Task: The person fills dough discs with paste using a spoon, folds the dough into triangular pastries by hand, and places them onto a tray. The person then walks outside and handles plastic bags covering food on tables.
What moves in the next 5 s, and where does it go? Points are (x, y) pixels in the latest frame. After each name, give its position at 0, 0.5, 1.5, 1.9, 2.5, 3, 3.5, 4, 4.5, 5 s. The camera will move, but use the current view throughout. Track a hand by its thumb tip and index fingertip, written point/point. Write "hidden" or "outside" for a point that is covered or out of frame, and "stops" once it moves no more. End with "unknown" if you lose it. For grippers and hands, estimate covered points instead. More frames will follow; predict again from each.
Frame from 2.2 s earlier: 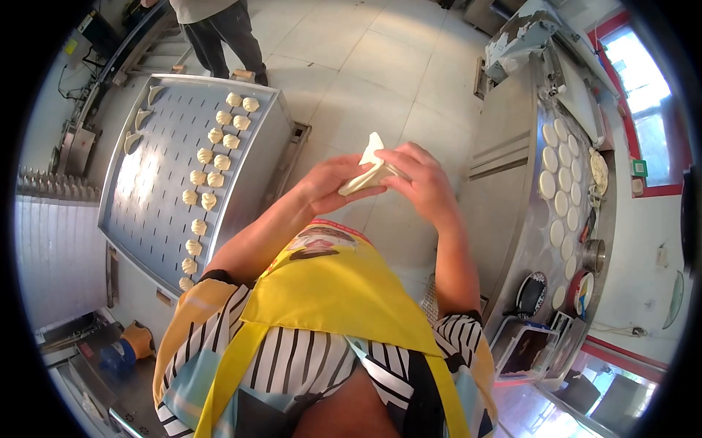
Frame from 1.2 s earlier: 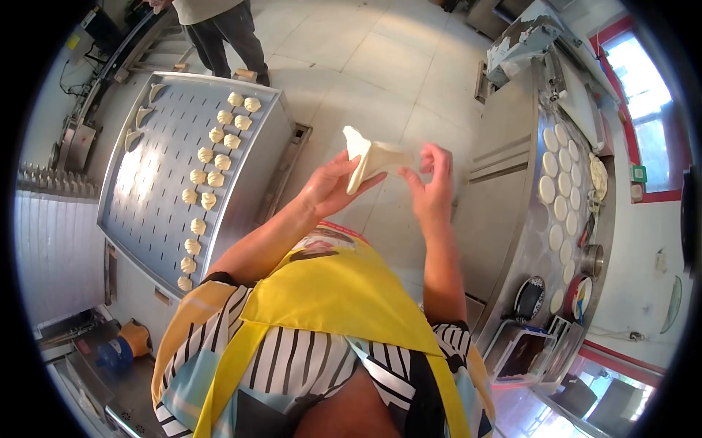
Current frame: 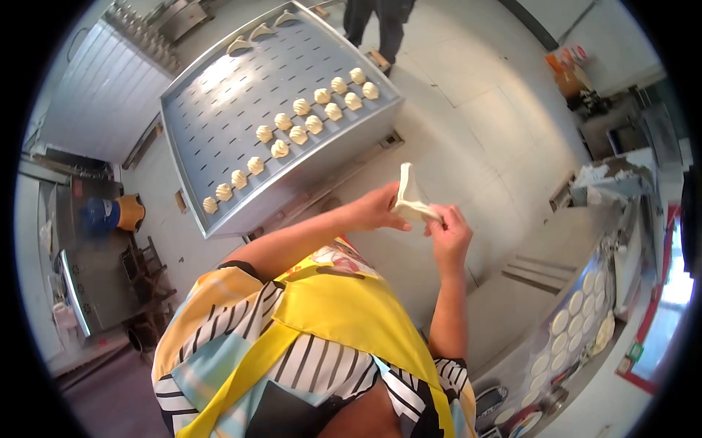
triangular dough pastry: (409, 201) (299, 64) (329, 91) hidden hidden hidden hidden hidden hidden hidden
dough disc for a filled pastry: (540, 365) (540, 365) (540, 365) (540, 365) (540, 369) (538, 370) (533, 394) (501, 396) stops
patterned plate with black scale: (490, 399) (490, 399) (490, 399) (490, 399) (490, 399) (494, 405) (492, 390) (506, 398) stops
left hand: (407, 229)/(415, 198) (308, 86)/(307, 87) (407, 134)/(413, 125) (510, 340)/(524, 335) (534, 377)/(547, 373) (543, 372)/(549, 369) (543, 397)/(542, 394) (509, 393)/(515, 399) (526, 385)/(528, 386) (532, 387)/(533, 389)
right hand: (429, 217)/(433, 208) (371, 158)/(375, 146) (421, 258)/(428, 253) (452, 360)/(456, 358) (500, 407)/(503, 409) (502, 419)/(503, 422) (497, 409)/(495, 410) (498, 404)/(498, 408) (510, 404)/(512, 397) (512, 394)/(511, 390)

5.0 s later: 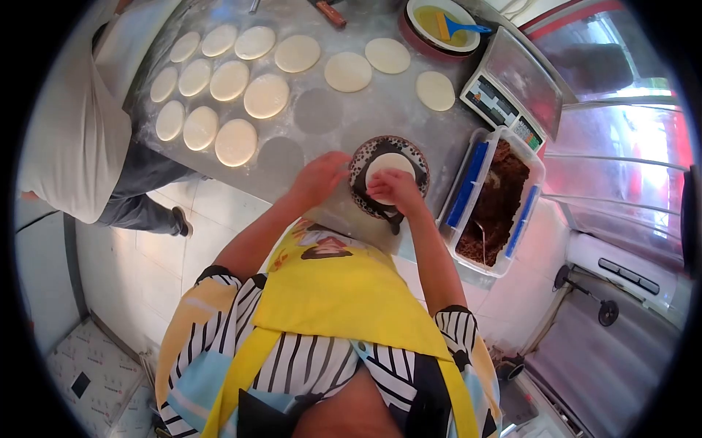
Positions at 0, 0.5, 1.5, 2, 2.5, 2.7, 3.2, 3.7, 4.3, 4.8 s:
dough disc for a filled pastry: (391, 175) (389, 178) (457, 206) (462, 195) (458, 197) (457, 197) (475, 194) (525, 219) (521, 225) (490, 221)
metal spoon: (483, 241) (483, 241) (491, 233) (497, 230) (493, 227) (494, 227) (516, 229) (533, 221) (531, 233) (484, 244)
left hand: (346, 174)/(349, 158) (371, 181)/(374, 176) (425, 195)/(472, 189) (444, 178)/(474, 176) (442, 180)/(467, 175) (439, 180)/(466, 176) (466, 175)/(482, 176) (515, 190)/(536, 204) (511, 195)/(534, 209) (477, 204)/(499, 206)
right hand: (379, 175)/(373, 178) (407, 178)/(416, 174) (499, 237)/(500, 235) (505, 231)/(502, 226) (497, 228)/(492, 224) (499, 229)/(494, 224) (531, 237)/(527, 232) (533, 249)/(535, 242) (548, 244)/(545, 239) (492, 257)/(490, 245)

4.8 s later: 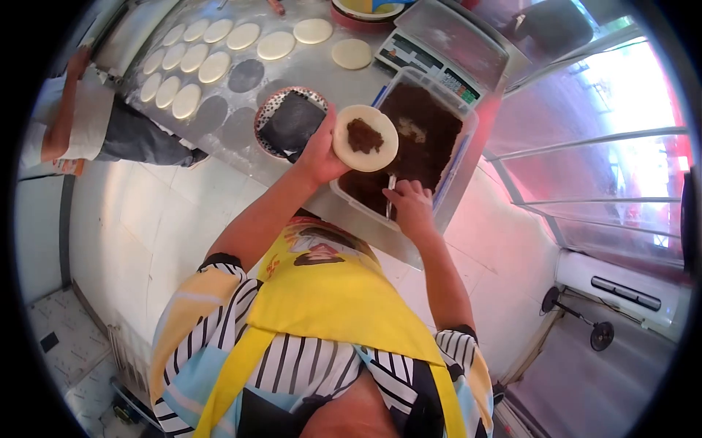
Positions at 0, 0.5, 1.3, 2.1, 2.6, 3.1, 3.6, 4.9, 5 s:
dough disc for a filled pastry: (365, 138) (358, 170) (284, 202) (313, 213) (308, 194) (277, 187) (272, 217) (272, 217) (263, 214)
left hand: (331, 107)/(367, 114) (341, 130)/(367, 149) (279, 227)/(267, 181) (298, 227)/(291, 203) (297, 204)/(297, 161) (266, 191)/(278, 164) (251, 197)/(289, 193) (268, 194)/(285, 195) (262, 195)/(279, 195)
right hand: (396, 202)/(390, 186) (352, 199)/(381, 152) (284, 225)/(311, 181) (331, 217)/(346, 210) (318, 203)/(329, 189) (300, 212)/(303, 196) (299, 221)/(291, 200) (279, 217)/(269, 209) (270, 215)/(269, 199)

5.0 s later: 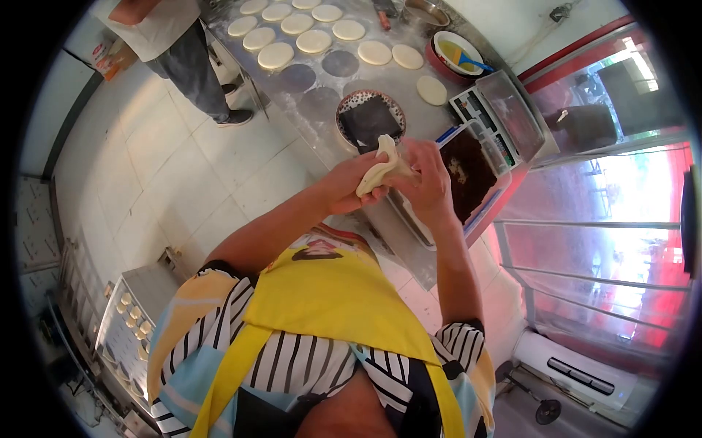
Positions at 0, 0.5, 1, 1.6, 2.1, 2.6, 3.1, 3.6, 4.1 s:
dough disc for a filled pastry: (381, 169) (386, 174) (385, 168) (389, 166) (389, 170) (448, 159) (451, 172) (454, 185) (409, 178)
left hand: (384, 154)/(394, 161) (384, 155)/(398, 165) (375, 148)/(390, 160) (373, 150)/(388, 157) (389, 154)/(403, 166) (447, 185)/(463, 168) (505, 185)/(506, 181) (459, 169)/(463, 179) (396, 159)/(409, 174)
right hand: (395, 170)/(405, 156) (397, 176)/(408, 170) (410, 174)/(418, 170) (423, 188)/(428, 178) (406, 179)/(413, 168) (464, 174)/(470, 166) (568, 229)/(568, 225) (470, 193)/(480, 191) (440, 198)/(448, 193)

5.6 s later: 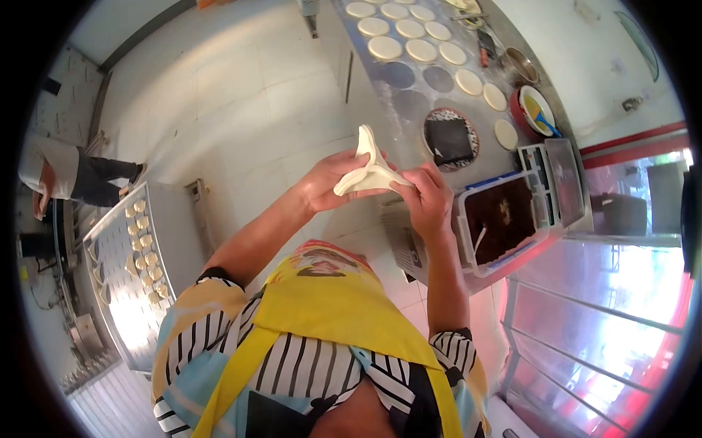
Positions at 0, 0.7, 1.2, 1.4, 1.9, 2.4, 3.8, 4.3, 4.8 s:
dough disc for a filled pastry: (372, 170) (215, 210) (159, 281) (138, 291) (133, 307) (150, 304) hidden hidden hidden
clear plastic door curtain panel: hidden hidden hidden hidden hidden hidden (606, 313) (611, 265) (604, 262)
clear plastic door curtain panel: hidden hidden hidden hidden hidden hidden (609, 374) (606, 355) (579, 321)
left hand: (367, 151)/(386, 157) (192, 206)/(222, 193) (148, 284)/(155, 273) (134, 299)/(138, 285) (137, 308)/(135, 307) (158, 309)/(149, 305) (572, 349)/(578, 346) (606, 295)/(613, 287) (603, 259)/(610, 248)
right hand: (399, 184)/(404, 176) (230, 216)/(229, 205) (168, 272)/(160, 268) (146, 283)/(138, 281) (132, 298)/(122, 291) (193, 309)/(193, 300) (518, 383)/(517, 383) (594, 328)/(596, 329) (576, 322)/(573, 324)

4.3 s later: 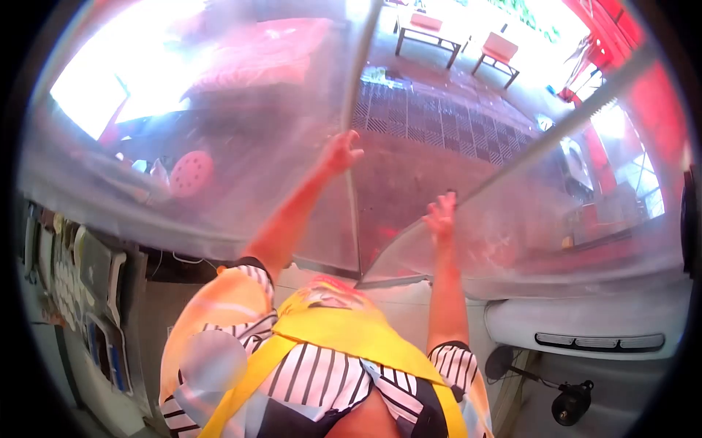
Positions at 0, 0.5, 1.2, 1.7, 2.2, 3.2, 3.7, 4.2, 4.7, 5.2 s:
clear plastic door curtain panel: (269, 142) (248, 169) hidden hidden hidden hidden hidden hidden hidden hidden
clear plastic door curtain panel: (526, 214) (437, 200) hidden hidden hidden hidden hidden hidden hidden hidden
left hand: (361, 154)/(356, 126) (315, 125)/(301, 103) (341, 63)/(335, 65) (341, 78)/(335, 79) (353, 45)/(351, 46) (342, 7)/(337, 5) outside outside outside (181, 17)/(179, 18)
right hand: (433, 209)/(450, 196) (455, 191)/(455, 198) (431, 102)/(433, 104) (420, 69)/(420, 70) (412, 59)/(413, 60) (352, 10)/(352, 10) outside outside (228, 1)/(228, 1) (204, 9)/(203, 10)

